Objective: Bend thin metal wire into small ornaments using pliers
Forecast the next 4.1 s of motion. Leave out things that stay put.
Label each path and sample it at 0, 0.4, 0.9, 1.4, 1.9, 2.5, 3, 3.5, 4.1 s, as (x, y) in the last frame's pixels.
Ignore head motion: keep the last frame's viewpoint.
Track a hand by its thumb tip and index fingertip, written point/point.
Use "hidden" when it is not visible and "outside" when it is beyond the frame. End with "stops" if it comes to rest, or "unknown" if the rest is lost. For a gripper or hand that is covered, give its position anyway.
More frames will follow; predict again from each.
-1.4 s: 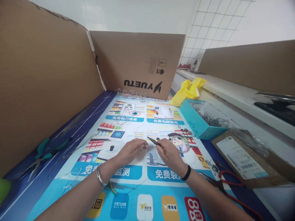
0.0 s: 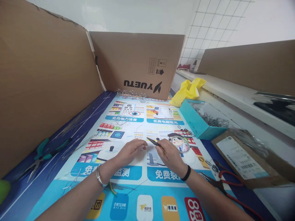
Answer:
yellow-handled needle-nose pliers: (155, 143) (154, 146) (159, 157) (169, 166) (166, 162) (160, 163) (159, 158) (157, 148) (156, 141)
thin metal wire piece: (147, 141) (145, 142) (148, 150) (153, 160) (153, 155) (136, 145) (139, 144) (137, 140) (133, 139)
left hand: (143, 145)/(147, 148) (141, 145)/(145, 148) (142, 150)/(148, 154) (147, 163)/(150, 167) (147, 160)/(153, 156) (136, 136)/(135, 131) (137, 136)/(139, 133) (132, 133)/(135, 138) (128, 133)/(130, 135)
right hand: (157, 147)/(156, 146) (156, 149)/(155, 153) (162, 154)/(161, 167) (170, 160)/(171, 177) (166, 157)/(166, 173) (162, 158)/(161, 172) (161, 155)/(159, 166) (160, 147)/(156, 156) (157, 145)/(155, 148)

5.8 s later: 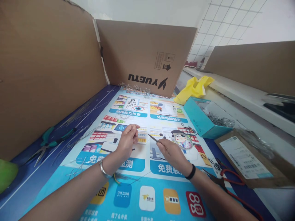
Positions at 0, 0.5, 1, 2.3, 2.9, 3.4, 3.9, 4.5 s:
thin metal wire piece: (142, 131) (145, 135) (146, 142) (145, 142) (145, 141) (146, 139) (146, 139) (147, 134)
left hand: (138, 126)/(140, 129) (143, 129)/(145, 133) (147, 138)/(147, 140) (146, 140)/(146, 142) (147, 138)/(144, 142) (147, 136)/(145, 143) (148, 134)/(145, 140) (147, 132)/(145, 136)

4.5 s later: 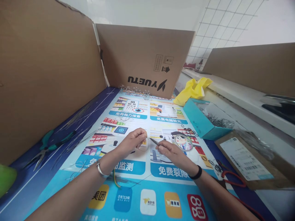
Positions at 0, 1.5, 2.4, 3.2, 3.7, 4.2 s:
thin metal wire piece: (147, 137) (147, 144) (147, 139) (148, 139) (145, 137) (143, 140)
left hand: (147, 134)/(145, 138) (148, 140)/(146, 145) (147, 139)/(145, 143) (147, 140)/(146, 144) (145, 133)/(140, 140) (140, 128)/(141, 138)
right hand: (159, 146)/(158, 152) (158, 151)/(160, 156) (159, 145)/(161, 142) (162, 144)/(162, 144) (159, 147)/(162, 147) (154, 150)/(159, 156)

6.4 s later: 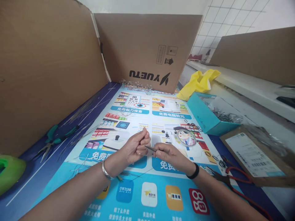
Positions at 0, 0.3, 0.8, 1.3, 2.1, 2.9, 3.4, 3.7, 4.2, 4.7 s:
yellow-handled needle-nose pliers: (154, 150) (155, 148) (156, 145) (155, 147) (155, 146) (155, 146) (157, 143) stops
thin metal wire piece: (145, 142) (145, 141) (145, 138) (144, 138) (144, 138) (144, 137) stops
left hand: (147, 129)/(146, 138) (147, 128)/(146, 138) (146, 126)/(145, 137) (144, 125)/(143, 135) (144, 125)/(143, 135) (142, 125)/(142, 135) stops
right hand: (156, 152)/(156, 158) (155, 151)/(157, 155) (156, 148)/(159, 154) (156, 148)/(156, 154) (156, 149)/(158, 155) (157, 148)/(159, 154) (158, 145)/(160, 152) (158, 144)/(161, 151) (160, 143)/(162, 150) (158, 144)/(161, 151)

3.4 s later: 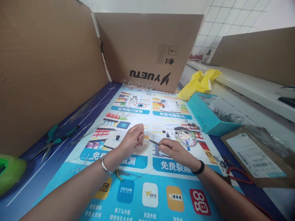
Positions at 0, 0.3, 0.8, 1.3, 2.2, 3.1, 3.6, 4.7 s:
thin metal wire piece: (146, 136) (146, 135) (146, 134) (146, 136) (147, 138) (143, 131) (149, 133) (155, 140)
left hand: (143, 124)/(142, 133) (142, 123)/(142, 133) (142, 123)/(141, 133) (143, 123)/(141, 134) (147, 127)/(145, 137) (141, 123)/(142, 130) (147, 128)/(147, 135) (152, 132)/(155, 139)
right hand: (159, 145)/(161, 152) (159, 144)/(162, 151) (161, 143)/(163, 150) (159, 144)/(162, 152) (158, 146)/(163, 153) (161, 146)/(165, 150) (161, 138)/(160, 143) (159, 141)/(161, 146)

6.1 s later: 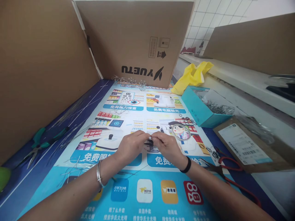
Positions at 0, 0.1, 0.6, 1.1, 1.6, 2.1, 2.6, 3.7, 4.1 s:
left hand: (145, 140)/(153, 139) (144, 140)/(152, 140) (143, 135)/(145, 136) (142, 138)/(143, 139) (142, 138)/(143, 138) (141, 137)/(143, 137) (140, 138)/(143, 137) (143, 140)/(145, 139) (143, 141)/(145, 143)
right hand: (154, 137)/(150, 140) (154, 138)/(150, 141) (154, 138)/(151, 136) (154, 139)/(150, 140) (153, 137)/(148, 139) (152, 137)/(148, 139) (152, 137)/(149, 140) (151, 140)/(154, 148) (152, 142)/(156, 150)

